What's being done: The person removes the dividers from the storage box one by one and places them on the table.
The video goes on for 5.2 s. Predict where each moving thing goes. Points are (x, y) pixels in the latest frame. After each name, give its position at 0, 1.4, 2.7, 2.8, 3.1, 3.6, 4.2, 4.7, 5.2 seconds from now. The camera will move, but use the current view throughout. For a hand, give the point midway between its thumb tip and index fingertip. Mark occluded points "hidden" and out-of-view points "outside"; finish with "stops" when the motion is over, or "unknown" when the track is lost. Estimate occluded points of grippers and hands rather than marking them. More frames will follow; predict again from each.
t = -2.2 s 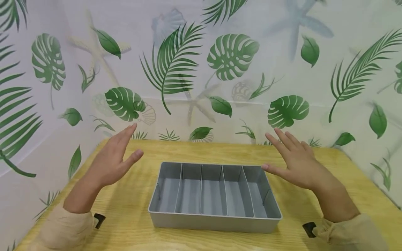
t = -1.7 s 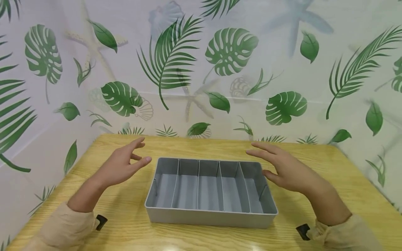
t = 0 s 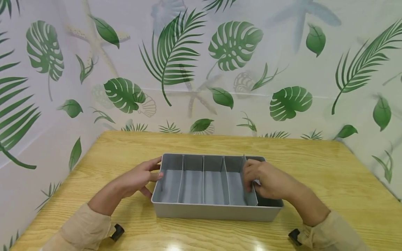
gray plastic divider: (251, 183) (301, 133) (275, 143) (275, 143) (281, 143) stops
right hand: (255, 181) (293, 134) (275, 145) (273, 141) (252, 132) (228, 176) (233, 188) stops

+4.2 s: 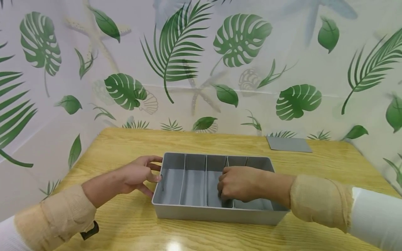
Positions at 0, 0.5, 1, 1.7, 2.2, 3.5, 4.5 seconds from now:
right hand: (236, 189) (237, 190) (236, 190) (237, 197) (238, 198) (243, 189) (243, 188)

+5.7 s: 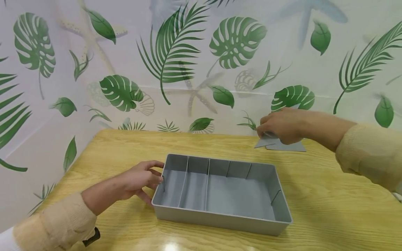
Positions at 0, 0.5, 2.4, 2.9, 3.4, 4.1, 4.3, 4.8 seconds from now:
gray plastic divider: (272, 137) (308, 138) hidden hidden hidden (306, 144) stops
right hand: (272, 137) (306, 138) unknown

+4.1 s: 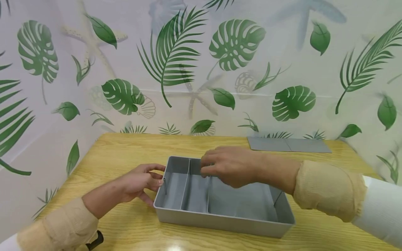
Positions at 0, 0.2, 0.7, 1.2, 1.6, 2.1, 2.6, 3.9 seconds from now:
gray plastic divider: (209, 188) (209, 188) (209, 187) (209, 187) (208, 186) (209, 181) (213, 180) (262, 152)
right hand: (217, 168) (208, 181) (212, 190) (213, 191) (214, 189) (216, 184) (220, 171) (268, 152)

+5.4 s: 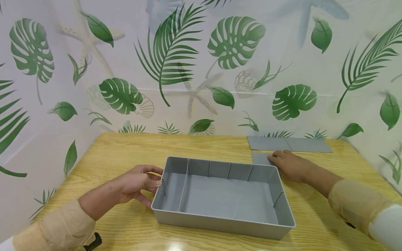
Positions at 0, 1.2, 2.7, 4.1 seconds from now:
gray plastic divider: (185, 185) (185, 185) (183, 187) (198, 151)
right hand: (272, 160) (272, 155) (191, 184) (216, 142)

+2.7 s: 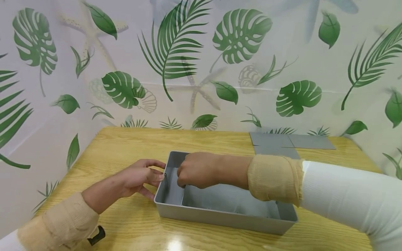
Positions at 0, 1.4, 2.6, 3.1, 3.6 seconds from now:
gray plastic divider: (185, 183) (202, 147) (318, 148) (312, 156) (312, 157)
right hand: (194, 179) (220, 138) (323, 148) (318, 157) (317, 158)

